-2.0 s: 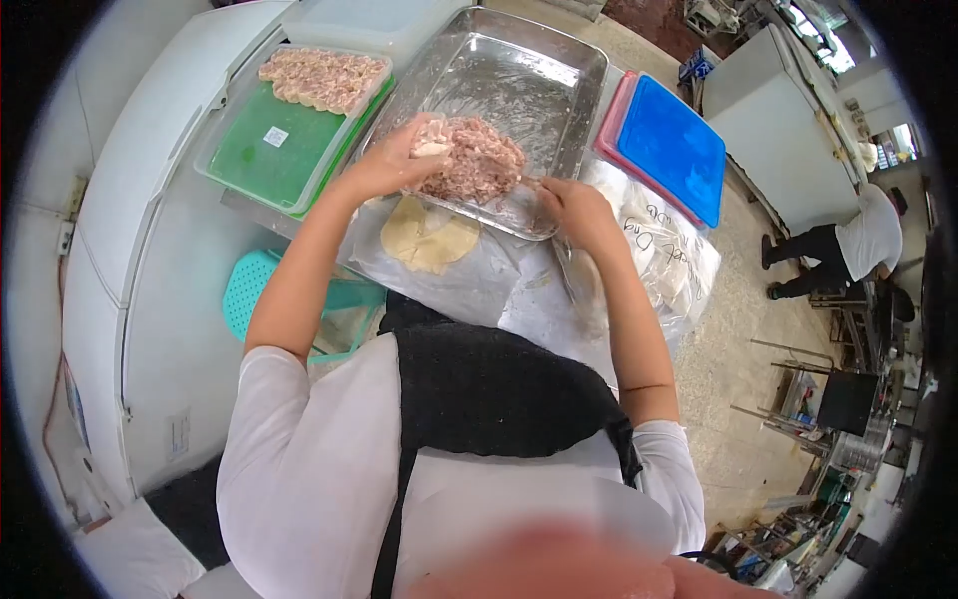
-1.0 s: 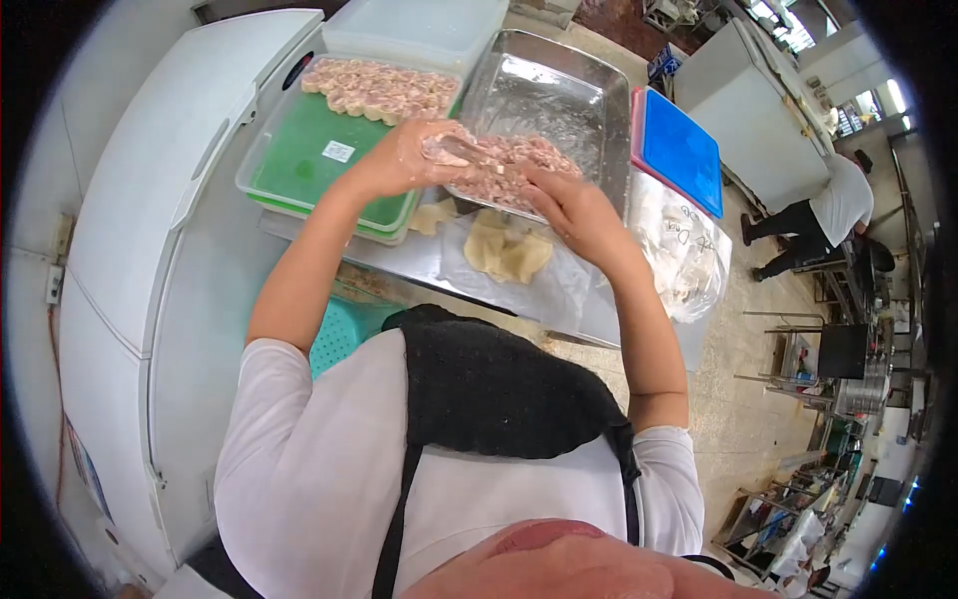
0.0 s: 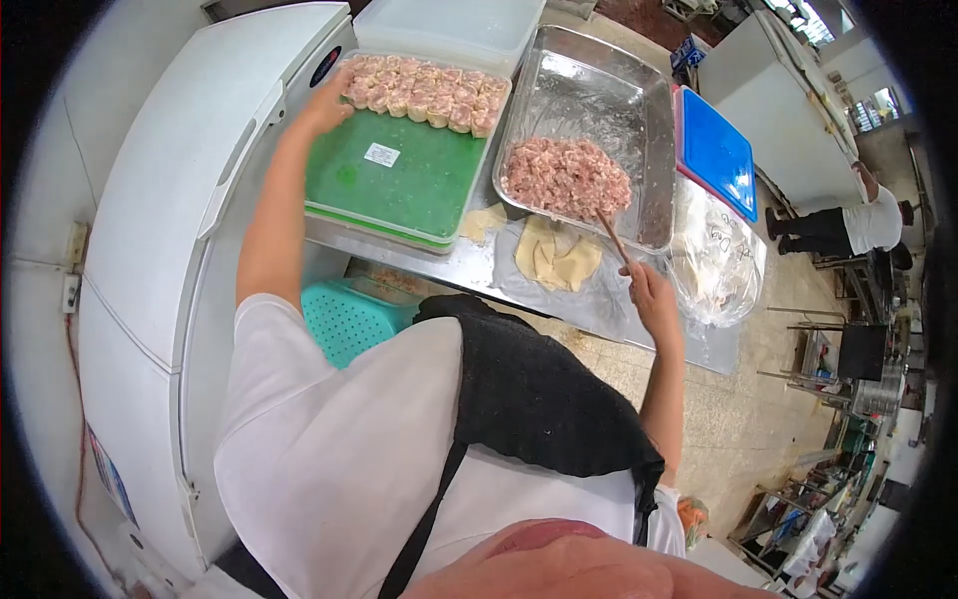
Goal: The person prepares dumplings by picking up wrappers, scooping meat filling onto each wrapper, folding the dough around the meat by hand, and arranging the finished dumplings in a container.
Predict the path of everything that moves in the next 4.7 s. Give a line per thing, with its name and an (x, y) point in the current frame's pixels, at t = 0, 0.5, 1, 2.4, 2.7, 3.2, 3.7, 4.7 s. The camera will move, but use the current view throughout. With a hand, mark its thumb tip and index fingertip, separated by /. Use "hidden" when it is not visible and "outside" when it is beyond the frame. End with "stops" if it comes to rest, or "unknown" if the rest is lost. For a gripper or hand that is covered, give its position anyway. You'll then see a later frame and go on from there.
wooden spatula: (614, 240) (621, 225) (642, 231) (553, 207) (606, 162) (632, 191) (693, 221) (627, 213)
meat dumpling in pale wrapper: hidden hidden (580, 273) (522, 235) (563, 177) (587, 167) (655, 207) (599, 194)
left hand: (357, 101)/(356, 61) (502, 147)/(501, 122) (585, 257)/(581, 249) (518, 233)/(527, 229) (545, 145)/(566, 148) (551, 117)/(586, 131) (666, 212)/(673, 147) (611, 223)/(614, 181)
right hand: (639, 260)/(630, 264) (640, 227)/(644, 230) (661, 229)/(663, 231) (567, 205)/(579, 210) (617, 182)/(606, 175) (659, 213)/(654, 195) (711, 227)/(694, 215) (659, 234)/(648, 221)

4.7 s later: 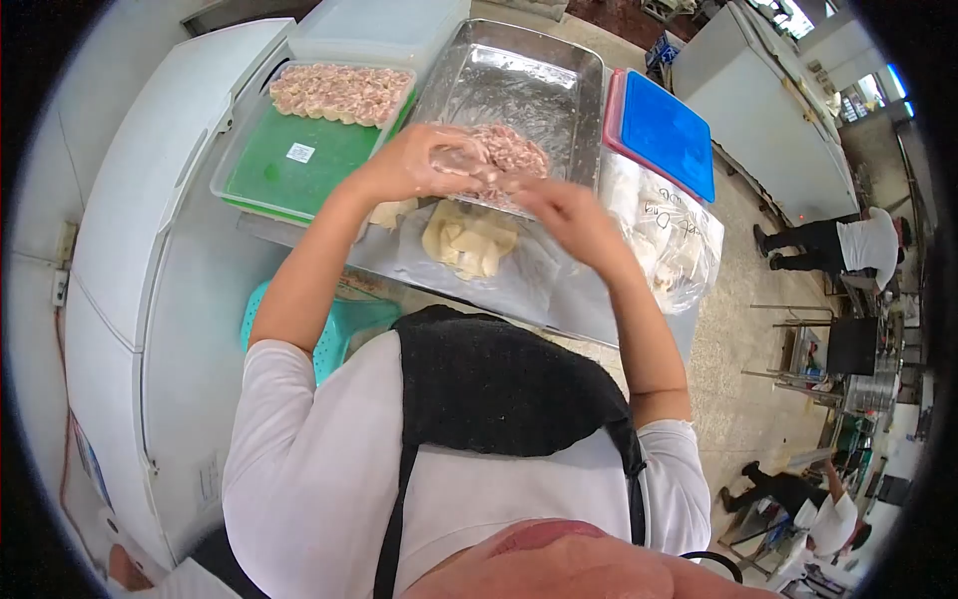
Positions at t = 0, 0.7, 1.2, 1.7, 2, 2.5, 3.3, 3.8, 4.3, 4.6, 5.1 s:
wooden spatula: (489, 175) (369, 160) (551, 241) (538, 188) (532, 198) (527, 193) (490, 138) (504, 199) (503, 158) (558, 148) (555, 186)
meat dumpling in pale wrapper: (454, 159) (314, 148) (267, 98) (268, 100) (269, 107) stops
meat dumpling in pale wrapper: hidden hidden hidden hidden hidden (467, 238) (453, 127) (412, 134) (463, 142) (508, 132) (511, 172)
left hand: (466, 185)/(474, 145) (325, 175)/(329, 144) (264, 104)/(260, 79) (272, 111)/(267, 89) (367, 133)/(361, 111) (467, 229)/(466, 220) (420, 92)/(457, 92) (370, 102)/(408, 96) (428, 92)/(475, 105) (521, 134)/(506, 94) (528, 189)/(529, 154)
right hand: (525, 191)/(522, 183) (397, 185)/(403, 163) (554, 273)/(551, 270) (571, 193)/(585, 206) (562, 195)/(566, 200) (541, 189)/(547, 192) (499, 151)/(499, 143) (528, 199)/(541, 215) (536, 176)/(537, 158) (590, 162)/(580, 177) (577, 193)/(567, 182)

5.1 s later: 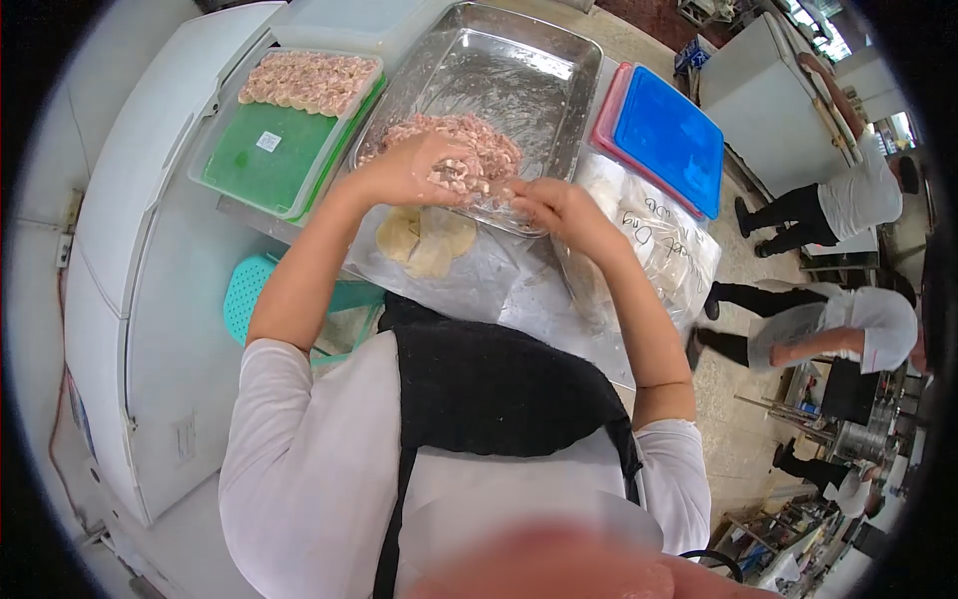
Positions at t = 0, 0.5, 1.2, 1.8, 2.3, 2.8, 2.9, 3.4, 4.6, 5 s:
wooden spatula: (497, 190) (523, 180) (313, 179) (415, 232) (455, 204) (474, 203) (493, 201) (507, 186) (422, 153) (409, 172)
meat dumpling in pale wrapper: (451, 172) (423, 151) (284, 169) (295, 139) (329, 120) stops
pale yellow dough wrapper: hidden hidden hidden hidden hidden hidden hidden (422, 248) (383, 201) (313, 159)
left hand: (463, 192)/(472, 153) (436, 175)/(443, 146) (284, 203)/(292, 164) (294, 153)/(300, 114) (326, 132)/(329, 85) (307, 120)/(324, 84) (319, 139)/(328, 116) (426, 238)/(426, 228) (363, 174)/(394, 168) (286, 123)/(316, 121)
right hand: (519, 199)/(515, 186) (548, 193)/(550, 186) (338, 204)/(345, 175) (411, 263)/(431, 250) (470, 235)/(477, 241) (497, 204)/(502, 205) (520, 197)/(527, 198) (523, 185)/(539, 192) (432, 154)/(445, 169) (429, 163)/(445, 168)

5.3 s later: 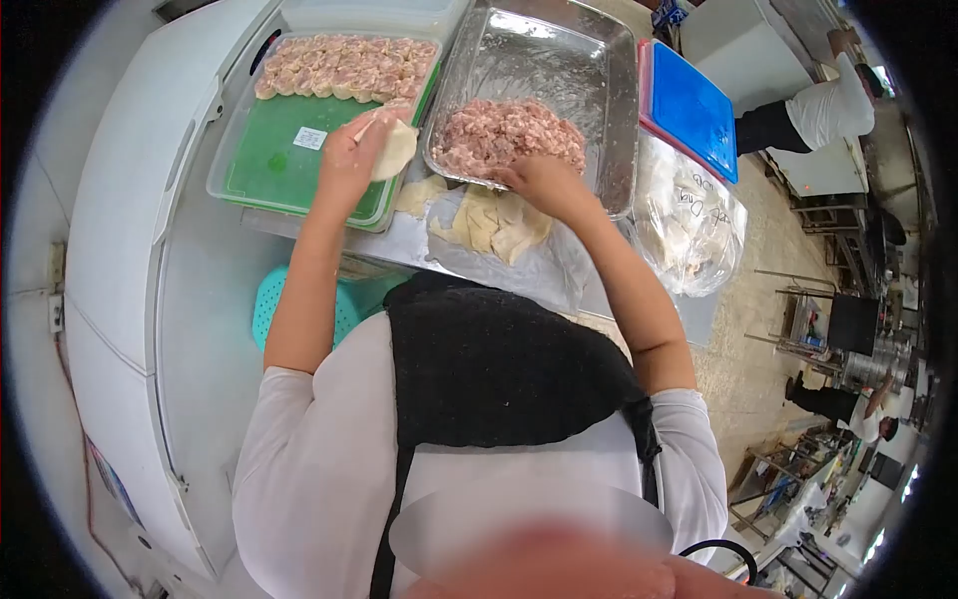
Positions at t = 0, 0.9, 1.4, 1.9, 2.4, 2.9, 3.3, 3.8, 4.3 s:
wooden spatula: (493, 174) (600, 164) (591, 159) (572, 192) (588, 185) (577, 195) (619, 201) stops
pale yellow dough wrapper: (394, 150) (578, 272) (431, 193) (433, 190) (419, 197) stops
stack of yellow dough wrappers: (498, 223) (498, 223) (498, 223) (498, 223) (524, 230) (522, 232) (508, 230) (530, 225) (509, 230)
left hand: (389, 116)/(404, 111) (596, 262)/(600, 258) (458, 221)/(461, 195) (436, 199)/(442, 178) (501, 247)/(507, 223) (508, 219)/(509, 198) (548, 234)/(548, 210) (526, 225)/(525, 209) (504, 243)/(507, 219)
right hand: (514, 172)/(523, 176) (622, 165)/(619, 172) (611, 160)/(611, 166) (583, 190)/(597, 198) (606, 184)/(616, 188) (589, 196)/(605, 199) (572, 250)/(579, 246) (560, 251)/(566, 246) (536, 237)/(541, 221)

